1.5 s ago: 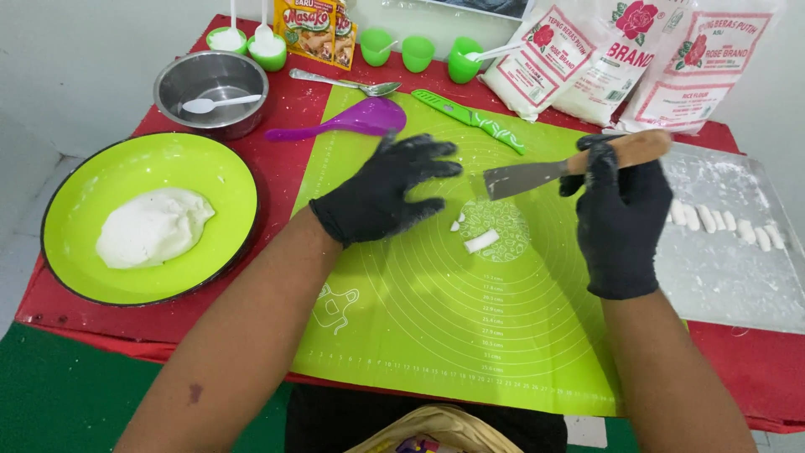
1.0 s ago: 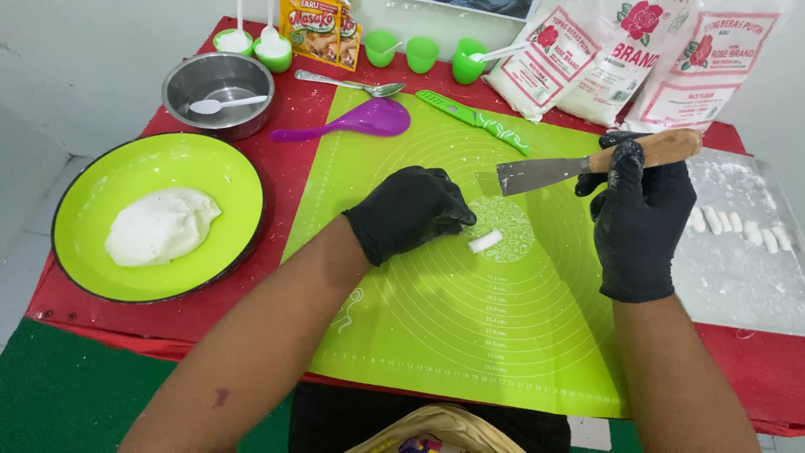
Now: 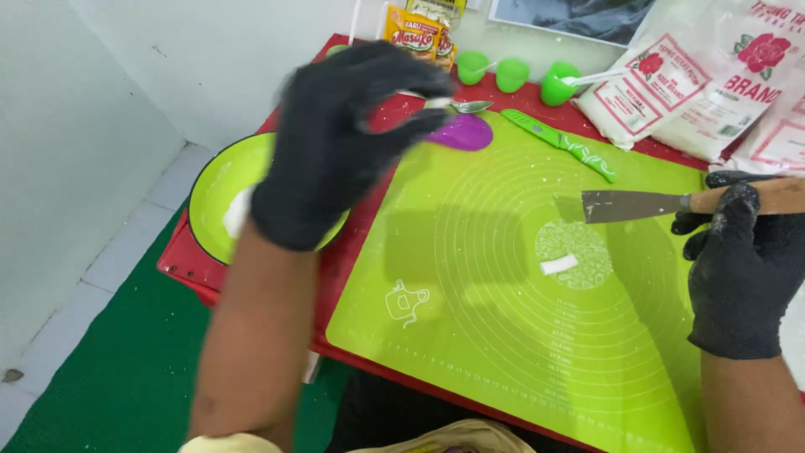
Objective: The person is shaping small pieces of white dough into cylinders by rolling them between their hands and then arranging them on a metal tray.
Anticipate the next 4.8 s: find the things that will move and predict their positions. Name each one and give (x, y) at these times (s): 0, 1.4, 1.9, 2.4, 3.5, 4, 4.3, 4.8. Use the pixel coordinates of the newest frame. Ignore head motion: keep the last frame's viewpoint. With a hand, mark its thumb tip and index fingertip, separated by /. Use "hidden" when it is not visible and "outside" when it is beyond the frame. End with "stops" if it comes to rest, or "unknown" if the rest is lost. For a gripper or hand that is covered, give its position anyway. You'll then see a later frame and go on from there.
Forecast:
metal scraper with wooden handle: (691, 203) (680, 219) (654, 230) (651, 231) (644, 236) (652, 238) (652, 238) (637, 243)
tiny white dough scrap: (438, 103) (297, 173) stops
left hand: (451, 115)/(444, 92) (531, 274)/(561, 214) stops
right hand: (743, 189)/(719, 189) (714, 189)/(698, 209) (690, 205)/(697, 191) (683, 207)/(687, 188) (675, 213)/(672, 206) (687, 215)/(683, 216) (686, 217)/(681, 216) (669, 225)/(664, 224)

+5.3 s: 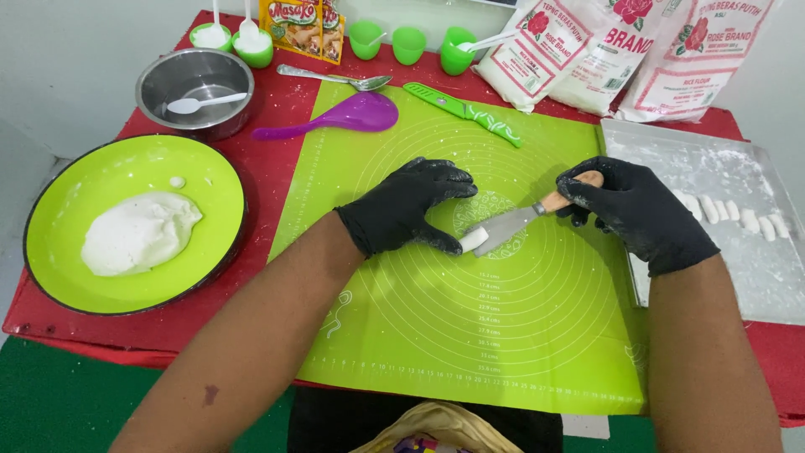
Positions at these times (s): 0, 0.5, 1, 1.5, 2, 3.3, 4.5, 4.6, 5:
metal scraper with wooden handle: (538, 209) (527, 216) (544, 191) (550, 182) (543, 198) (686, 173) (632, 151) stops
small white dough cylinder: (473, 239) (468, 243) (474, 205) (477, 184) (474, 189) (678, 147) (626, 134) stops
left hand: (455, 256)/(475, 193) (450, 258)/(473, 195) (464, 239)/(480, 166) (471, 215)/(477, 168) (474, 212)/(473, 176) (473, 229)/(484, 189) stops
right hand: (567, 187)/(562, 186) (551, 195)/(540, 204) (576, 173)/(558, 176) (584, 217)/(565, 182) (549, 220)/(541, 200) (686, 191)/(682, 170) (631, 166)/(632, 147) (630, 165)/(633, 147) (631, 161)/(630, 140)

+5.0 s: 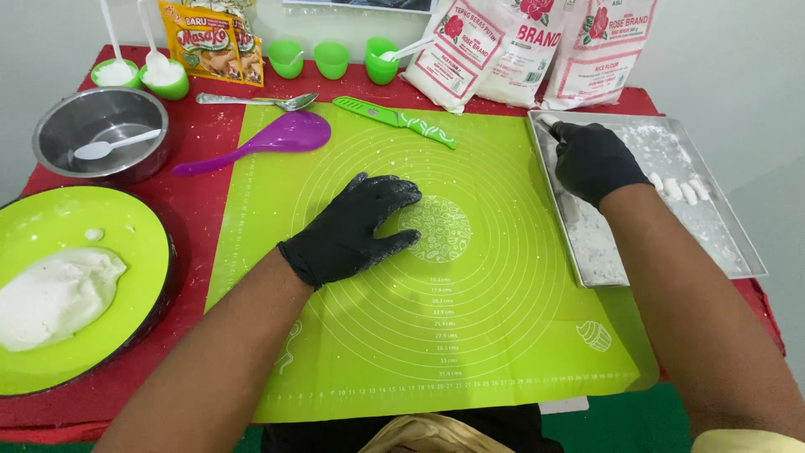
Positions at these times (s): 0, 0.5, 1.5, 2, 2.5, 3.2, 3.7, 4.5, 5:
metal scraper with wooden handle: (556, 137) (553, 136) (552, 135) (560, 143) (565, 146) (563, 145) (562, 145) (567, 133) (584, 98)
small white dough cylinder: (550, 120) (547, 120) (546, 118) (546, 124) (543, 131) stops
right hand: (556, 148)/(553, 129) (552, 156)/(549, 133) (550, 151)/(547, 127) (556, 158)/(556, 138) (570, 161)/(551, 140) (582, 157)/(572, 151) (573, 151)/(566, 151) (588, 129)/(588, 126) (549, 98)/(553, 85)

